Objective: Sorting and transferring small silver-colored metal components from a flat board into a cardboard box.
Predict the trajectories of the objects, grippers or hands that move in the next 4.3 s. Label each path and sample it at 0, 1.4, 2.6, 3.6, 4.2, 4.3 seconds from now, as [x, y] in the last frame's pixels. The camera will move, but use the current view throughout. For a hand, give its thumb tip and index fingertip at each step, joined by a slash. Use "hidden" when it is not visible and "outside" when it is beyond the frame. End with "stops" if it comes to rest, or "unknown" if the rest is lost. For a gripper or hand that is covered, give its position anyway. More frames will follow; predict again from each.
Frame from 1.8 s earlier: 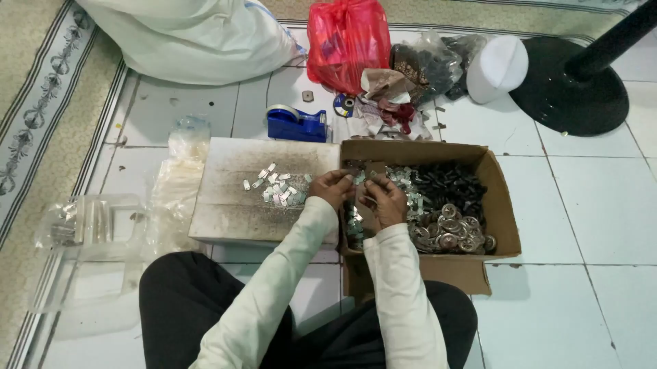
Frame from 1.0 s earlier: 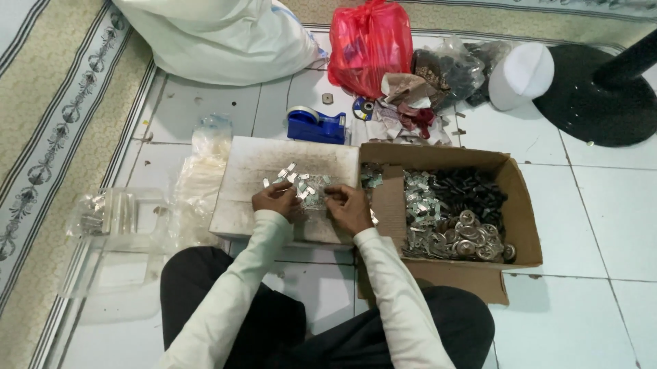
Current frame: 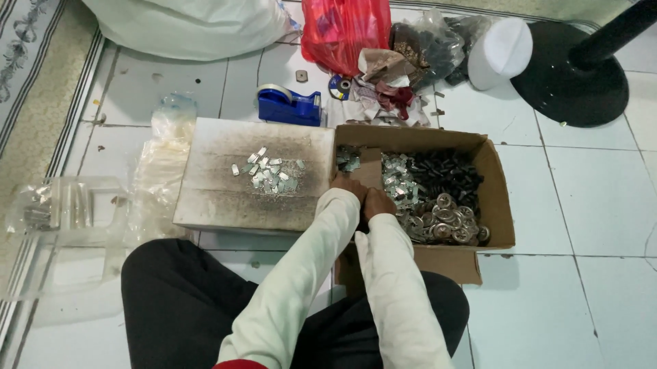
small silver metal clip: hidden [364, 173] [294, 168] hidden hidden hidden
left hand: [351, 192]/[351, 200] [360, 178]/[359, 169] [300, 181]/[307, 173] [353, 195]/[349, 195] [354, 199]/[355, 191] [354, 198]/[356, 195]
right hand: [370, 203]/[370, 201] [371, 186]/[375, 179] [370, 183]/[364, 175] [374, 198]/[374, 196] [378, 196]/[380, 192] [378, 194]/[380, 191]

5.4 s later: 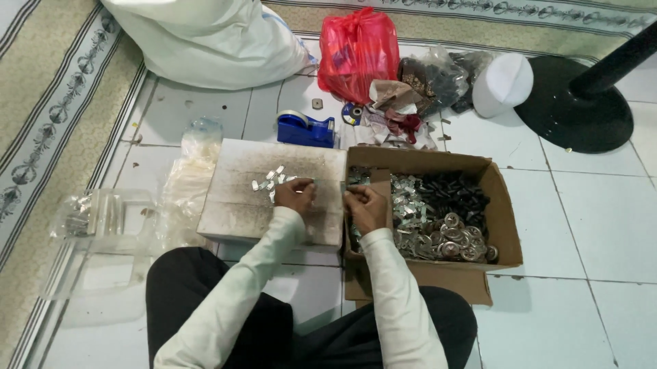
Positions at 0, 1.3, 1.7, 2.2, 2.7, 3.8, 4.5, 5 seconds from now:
left hand: [314, 188]/[313, 183] [359, 206]/[360, 211] [359, 205]/[360, 210] [360, 203]/[362, 204] [357, 185]/[356, 176] [327, 185]/[329, 181] [362, 200]/[358, 205] [361, 202]/[367, 194]
right hand: [344, 193]/[348, 190] [379, 215]/[376, 215] [380, 213]/[380, 214] [378, 217]/[377, 211] [380, 187]/[385, 184] [373, 204]/[371, 194] [376, 210]/[376, 213] [381, 213]/[377, 209]

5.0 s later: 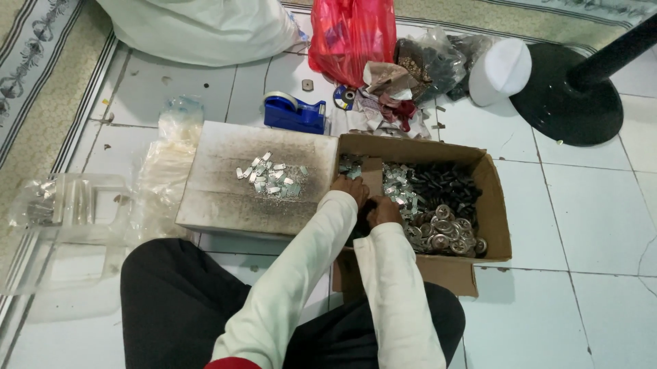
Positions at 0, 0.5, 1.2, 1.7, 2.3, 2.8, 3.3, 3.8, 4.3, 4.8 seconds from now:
small silver metal clip: hidden [359, 178] [363, 172] [334, 176] hidden hidden hidden hidden hidden hidden
small silver metal clip: hidden [376, 186] [383, 175] [355, 176] hidden hidden hidden hidden hidden hidden
small silver metal clip: hidden hidden hidden hidden hidden hidden hidden hidden [336, 170] [309, 174]
small silver metal clip: hidden hidden hidden hidden hidden hidden hidden hidden [358, 173] [329, 176]
left hand: [352, 198]/[357, 189] [357, 182]/[358, 173] [360, 177]/[359, 169] [327, 180]/[327, 175] [330, 187]/[336, 183] [357, 203]/[359, 209] [355, 197]/[358, 203] [365, 194]/[362, 195] [330, 174]/[332, 167] [303, 178]/[302, 170]
right hand: [372, 211]/[368, 206] [377, 190]/[375, 192] [381, 182]/[387, 180] [355, 180]/[360, 176] [378, 203]/[374, 192] [379, 208]/[376, 208] [375, 206]/[373, 209] [378, 204]/[372, 209] [357, 180]/[361, 176] [330, 184]/[335, 179]

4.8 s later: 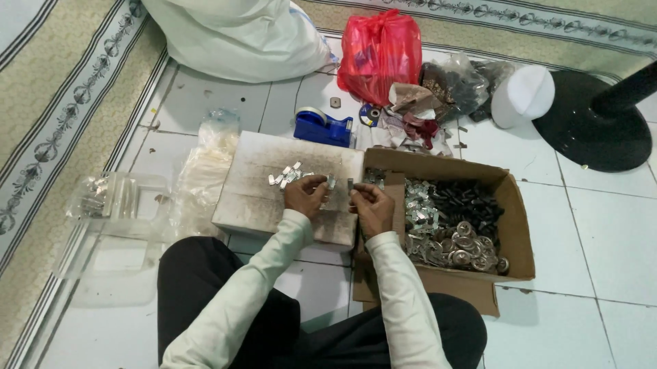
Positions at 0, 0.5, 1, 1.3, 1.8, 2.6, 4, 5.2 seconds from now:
small silver metal clip: hidden hidden hidden hidden hidden hidden [389, 189] [299, 179]
left hand: [325, 186]/[324, 179] [340, 187]/[340, 184] [373, 210]/[370, 212] [367, 206]/[364, 211] [368, 204]/[365, 207] [374, 202]/[374, 198] [387, 188]/[389, 188] [297, 189]/[299, 179]
right hand: [351, 192]/[355, 188] [388, 208]/[389, 202] [380, 228]/[381, 226] [382, 221]/[380, 223] [382, 220]/[385, 219] [393, 227]/[389, 223] [392, 201]/[396, 195] [372, 188]/[371, 180]

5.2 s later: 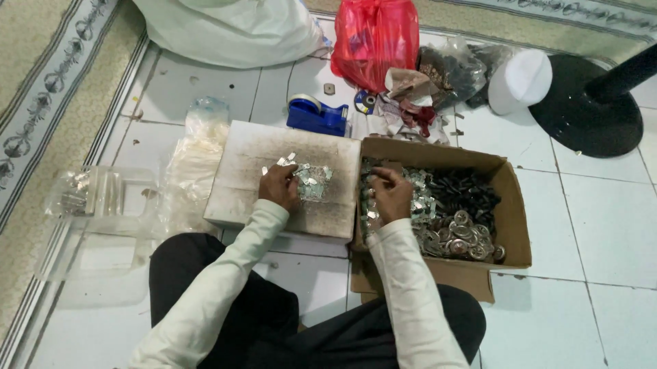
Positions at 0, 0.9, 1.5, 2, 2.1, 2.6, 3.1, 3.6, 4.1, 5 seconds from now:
small silver metal clip: hidden hidden hidden [379, 173] [379, 174] [338, 177] [281, 166] hidden hidden hidden
small silver metal clip: hidden hidden hidden [390, 180] [394, 178] [367, 183] hidden hidden hidden hidden
left hand: [294, 179]/[296, 169] [374, 198]/[374, 200] [377, 188]/[383, 184] [375, 177]/[375, 172] [373, 176]/[374, 171] [334, 182]/[334, 178] [285, 173]/[281, 161] [376, 194]/[374, 192] [371, 199]/[368, 198] [384, 195]/[380, 194]
right hand: [372, 181]/[372, 172] [392, 208]/[390, 205] [396, 206]/[398, 203] [391, 186]/[392, 184] [396, 184]/[397, 179] [368, 187]/[372, 184] [370, 183]/[369, 174] [384, 197]/[384, 196] [384, 197]/[384, 193] [399, 183]/[403, 182]

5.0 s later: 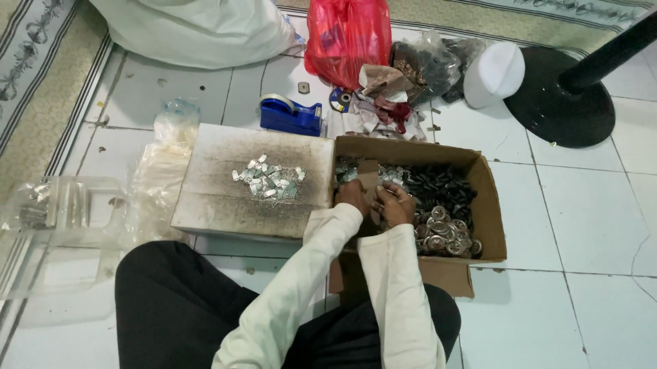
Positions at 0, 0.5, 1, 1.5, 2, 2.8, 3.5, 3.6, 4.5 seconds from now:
small silver metal clip: hidden [362, 178] [283, 184] hidden hidden hidden hidden hidden hidden
small silver metal clip: [380, 184] [380, 179] [303, 188] hidden hidden hidden hidden hidden hidden
small silver metal clip: hidden hidden hidden hidden hidden [360, 188] [358, 187] [362, 179] [330, 175]
small silver metal clip: hidden hidden hidden hidden hidden [371, 190] [371, 190] [372, 183] [359, 173]
left hand: [365, 199]/[360, 198] [358, 180]/[361, 177] [278, 187]/[279, 180] [336, 191]/[339, 185] [355, 187]/[357, 181] [351, 194]/[355, 186] [355, 183]/[357, 182] [358, 180]/[359, 177] [326, 179]/[327, 174]
right hand: [378, 187]/[382, 185] [378, 188]/[382, 183] [309, 198]/[309, 189] [370, 188]/[370, 181] [357, 199]/[359, 197] [371, 192]/[374, 185] [373, 193]/[373, 186] [373, 189]/[375, 181] [363, 176]/[365, 171]

